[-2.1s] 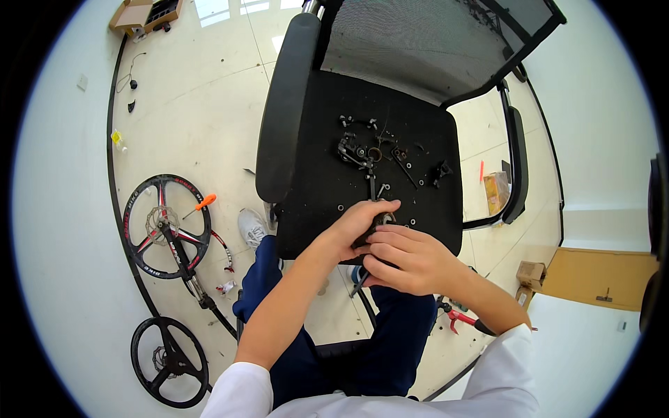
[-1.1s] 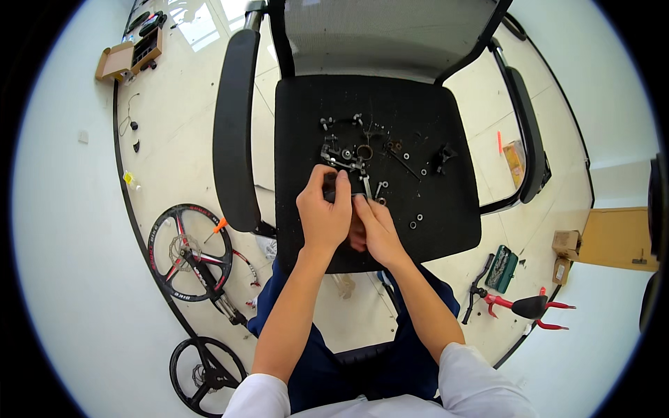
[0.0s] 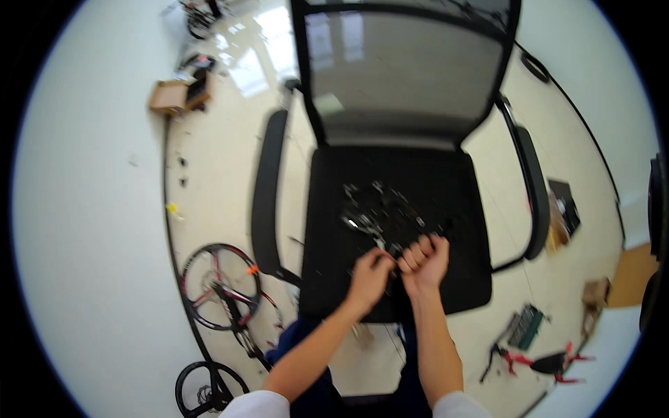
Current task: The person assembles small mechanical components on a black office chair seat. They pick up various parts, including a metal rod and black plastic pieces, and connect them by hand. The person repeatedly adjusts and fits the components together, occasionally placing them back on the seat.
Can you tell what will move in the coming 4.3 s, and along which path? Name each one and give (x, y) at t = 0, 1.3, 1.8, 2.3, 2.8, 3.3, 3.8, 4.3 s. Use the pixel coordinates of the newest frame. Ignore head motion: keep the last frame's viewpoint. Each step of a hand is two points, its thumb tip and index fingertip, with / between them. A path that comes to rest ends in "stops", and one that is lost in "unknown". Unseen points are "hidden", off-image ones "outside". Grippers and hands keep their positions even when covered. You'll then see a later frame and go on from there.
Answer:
black hex key: hidden (426, 269) (408, 259) (410, 246) (425, 249) (419, 242) (439, 246) (388, 262)
black brake caliper body: (391, 278) (400, 283) (383, 273) (382, 260) (390, 267) (388, 263) (367, 251) (368, 265)
left hand: (389, 262)/(392, 263) (400, 265)/(403, 273) (380, 252)/(383, 261) (373, 242)/(368, 251) (382, 245)/(381, 254) (376, 239)/(385, 256) (373, 232)/(374, 248) (368, 234)/(373, 255)
right hand: (437, 234)/(434, 257) (460, 231)/(454, 261) (440, 237)/(436, 260) (444, 227)/(432, 241) (462, 225)/(443, 227) (459, 223)/(432, 212) (476, 231)/(457, 222) (383, 263)/(381, 261)

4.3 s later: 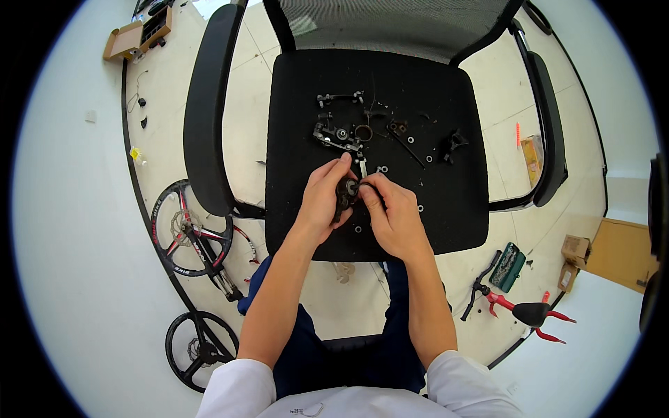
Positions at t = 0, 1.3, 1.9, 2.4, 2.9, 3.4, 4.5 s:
black hex key: (370, 188) (362, 197) (379, 188) (397, 213) (394, 198) (392, 183) (401, 164)
black brake caliper body: (346, 192) (342, 199) (346, 193) (375, 206) (378, 207) (373, 197) (366, 195)
left hand: (345, 154)/(351, 180) (347, 165)/(347, 192) (348, 157)/(347, 182) (390, 192)/(383, 195) (393, 197)/(387, 201) (392, 187)/(376, 196) (370, 180)/(367, 189)
right hand: (364, 190)/(362, 188) (354, 198)/(363, 197) (387, 180)/(397, 175) (413, 152)/(416, 174) (400, 154)/(417, 169) (390, 156)/(411, 172) (387, 150)/(395, 174)

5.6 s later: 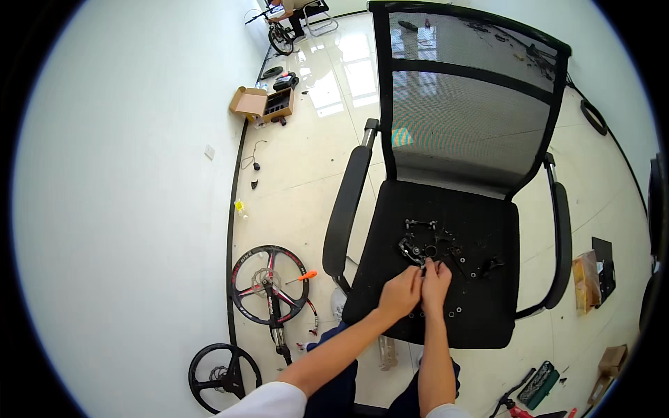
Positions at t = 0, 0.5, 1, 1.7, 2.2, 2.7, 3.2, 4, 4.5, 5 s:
black hex key: hidden hidden hidden (379, 303) (425, 285) (411, 290) (398, 296) (425, 282) (386, 281) (430, 265)
black brake caliper body: (421, 274) (396, 280) (385, 282) (369, 285) (407, 300) (389, 288) (391, 285) (408, 293) (407, 291) (408, 286)
left hand: (420, 271)/(419, 267) (392, 269)/(389, 274) (397, 274)/(388, 275) (369, 250)/(372, 261) (421, 264)/(417, 278) (397, 249)/(398, 262) (391, 245)/(395, 259) (407, 252)/(411, 266) (402, 250)/(407, 263) (399, 249)/(403, 259)
right hand: (427, 258)/(427, 272) (402, 269)/(401, 277) (396, 265)/(403, 279) (389, 317)/(398, 299) (433, 266)/(427, 263) (422, 299)/(423, 289) (398, 311)/(395, 303) (427, 288)/(424, 275) (410, 300)/(410, 291) (422, 282)/(417, 291)

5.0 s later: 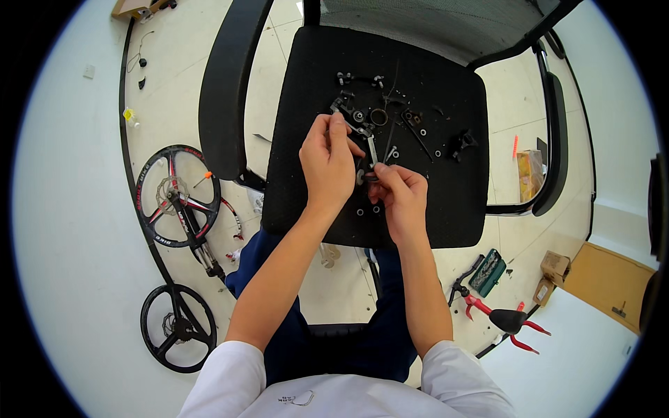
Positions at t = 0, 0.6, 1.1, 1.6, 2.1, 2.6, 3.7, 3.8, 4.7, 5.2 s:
black hex key: (390, 141) (401, 159) (389, 153) (390, 167) (396, 165) (380, 172) (396, 154) (396, 155) (382, 184) (382, 184)
black brake caliper body: (361, 172) (362, 151) (345, 137) (367, 159) (369, 169) (357, 142) (348, 160) (350, 158) stops
left hand: (342, 116)/(349, 131) (376, 158)/(363, 120) (358, 141)/(342, 120) (375, 162)/(370, 150) (376, 161)/(369, 149) (365, 146)/(351, 145) (342, 135)/(348, 137) (341, 134)/(349, 135) (341, 134)/(351, 138) (351, 131)/(346, 133)
right hand: (379, 166)/(372, 178) (407, 158)/(399, 159) (388, 163)/(394, 139) (393, 165)/(375, 165) (403, 159)/(399, 166) (378, 172)/(376, 158) (397, 142)/(383, 140) (396, 142)/(382, 141) (374, 169)/(375, 157) (373, 168)/(373, 163)

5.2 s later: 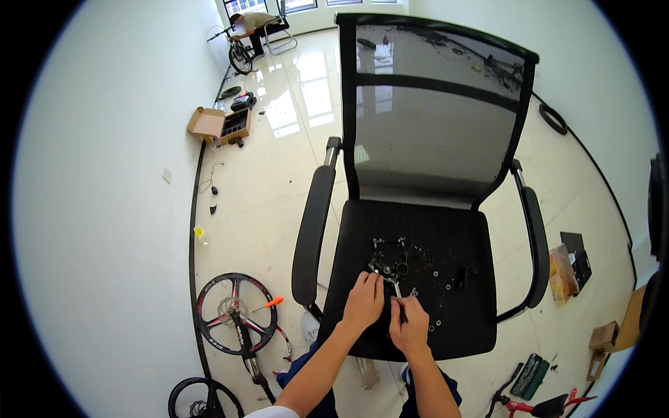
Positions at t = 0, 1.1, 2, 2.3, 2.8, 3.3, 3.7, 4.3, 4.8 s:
black hex key: (401, 312) (398, 311) (409, 299) (372, 316) (411, 305) (406, 300) (395, 297) (388, 301) (397, 301)
black brake caliper body: (383, 295) (375, 282) (370, 288) (364, 280) (386, 306) (379, 303) (372, 296) (367, 300) (375, 294)
left hand: (382, 279)/(378, 280) (390, 275)/(379, 277) (368, 266)/(371, 277) (368, 267)/(369, 276) (399, 301)/(396, 306) (389, 287)/(388, 299) (382, 278)/(380, 293) (378, 282)/(374, 295) (381, 277)/(381, 289)
right hand: (395, 303)/(395, 299) (387, 302)/(393, 304) (409, 288)/(412, 291) (366, 324)/(370, 316) (427, 284)/(426, 289) (418, 286)/(415, 293) (387, 301)/(400, 298) (380, 304)/(397, 309) (403, 294)/(411, 286)

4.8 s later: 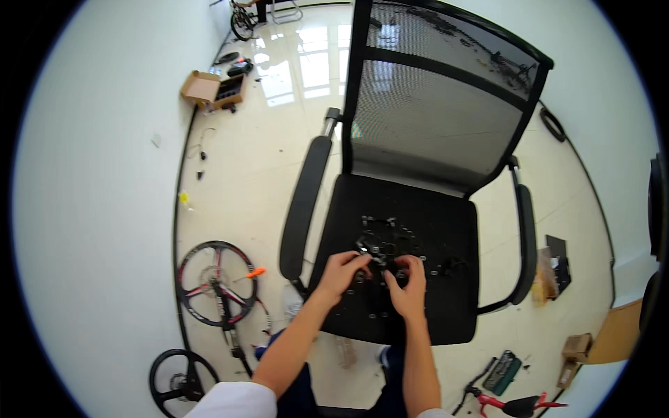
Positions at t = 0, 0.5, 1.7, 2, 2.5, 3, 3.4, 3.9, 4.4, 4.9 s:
black hex key: (384, 282) (407, 265) (404, 263) (408, 266) (405, 265) (406, 262) (394, 276) (391, 292) (379, 299) (383, 294)
black brake caliper body: (362, 273) (348, 265) (370, 276) (373, 278) (375, 279) (375, 278) (369, 284) (368, 299) (360, 302) (362, 296)
left hand: (369, 256)/(368, 268) (365, 255)/(360, 265) (381, 287)/(377, 278) (386, 287)/(380, 278) (384, 287)/(378, 278) (385, 285)/(379, 279) (375, 286)/(376, 285) (386, 289)/(381, 297) (374, 294)/(372, 300) (375, 286)/(375, 293)
right hand: (390, 276)/(399, 268) (405, 260)/(399, 275) (391, 263)/(386, 279) (396, 263)/(389, 278) (396, 264)/(391, 276) (393, 262)/(386, 278) (385, 277)/(402, 258) (375, 306)/(397, 291) (365, 305)/(393, 298) (367, 302)/(394, 292)

